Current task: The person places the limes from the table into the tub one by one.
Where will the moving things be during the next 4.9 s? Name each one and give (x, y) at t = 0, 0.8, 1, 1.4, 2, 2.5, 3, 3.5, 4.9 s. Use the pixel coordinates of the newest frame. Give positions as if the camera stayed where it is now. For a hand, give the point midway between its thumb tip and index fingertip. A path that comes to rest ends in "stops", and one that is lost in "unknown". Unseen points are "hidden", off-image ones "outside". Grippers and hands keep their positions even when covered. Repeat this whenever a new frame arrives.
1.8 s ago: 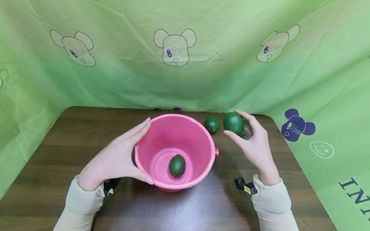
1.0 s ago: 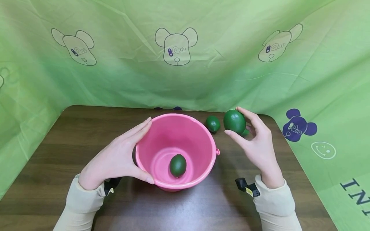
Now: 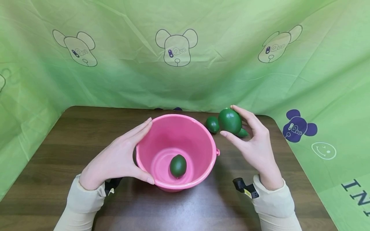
green lime: (230, 121) (217, 126) (214, 127) (209, 129) (203, 129) (199, 130) (198, 130) (169, 155) (169, 155)
right hand: (237, 121) (224, 126) (220, 127) (216, 128) (209, 130) (206, 130) (204, 131) (204, 131) (212, 127)

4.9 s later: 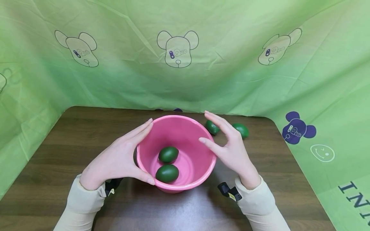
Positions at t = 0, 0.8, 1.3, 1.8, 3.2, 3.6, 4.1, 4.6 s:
right hand: (213, 128) (221, 123) (226, 120) (229, 118) (229, 114) (227, 115) (226, 117) (223, 119)

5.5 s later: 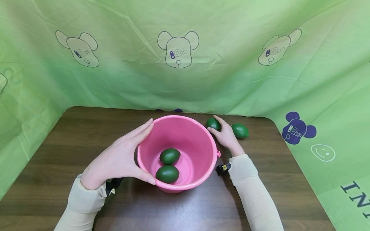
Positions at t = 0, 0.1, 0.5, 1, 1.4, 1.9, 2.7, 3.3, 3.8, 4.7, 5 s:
green lime: (213, 125) (213, 125) (213, 125) (212, 125) (212, 124) (212, 124) (212, 123) (213, 121) (214, 119) stops

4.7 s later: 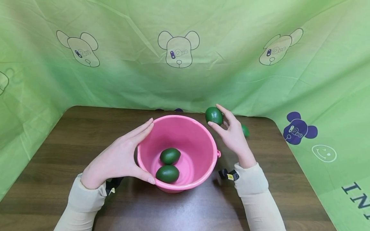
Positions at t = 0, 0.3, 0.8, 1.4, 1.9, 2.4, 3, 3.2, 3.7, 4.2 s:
green lime: (214, 116) (214, 116) (215, 115) (217, 117) (217, 118) (216, 121) (212, 127) (211, 130) (207, 134) (205, 140)
right hand: (223, 114) (223, 114) (224, 114) (226, 116) (226, 118) (225, 122) (220, 129) (219, 131) (216, 136) (213, 142)

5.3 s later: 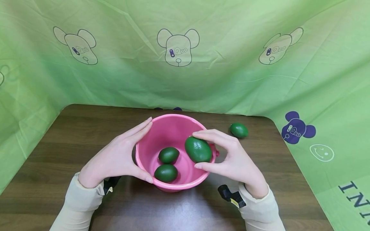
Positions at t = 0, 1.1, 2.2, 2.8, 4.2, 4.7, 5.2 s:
green lime: (198, 150) (182, 171) stops
right hand: (205, 152) (204, 152) (215, 139) (231, 125) (246, 109) (250, 108) (252, 109)

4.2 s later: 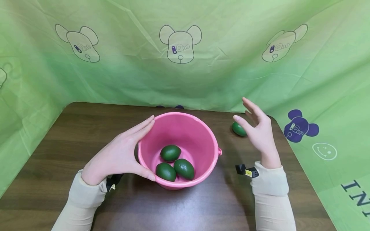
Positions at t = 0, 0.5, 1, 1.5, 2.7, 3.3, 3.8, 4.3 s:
right hand: (249, 107) (252, 106) (255, 107) (256, 109) (248, 119) (247, 122) stops

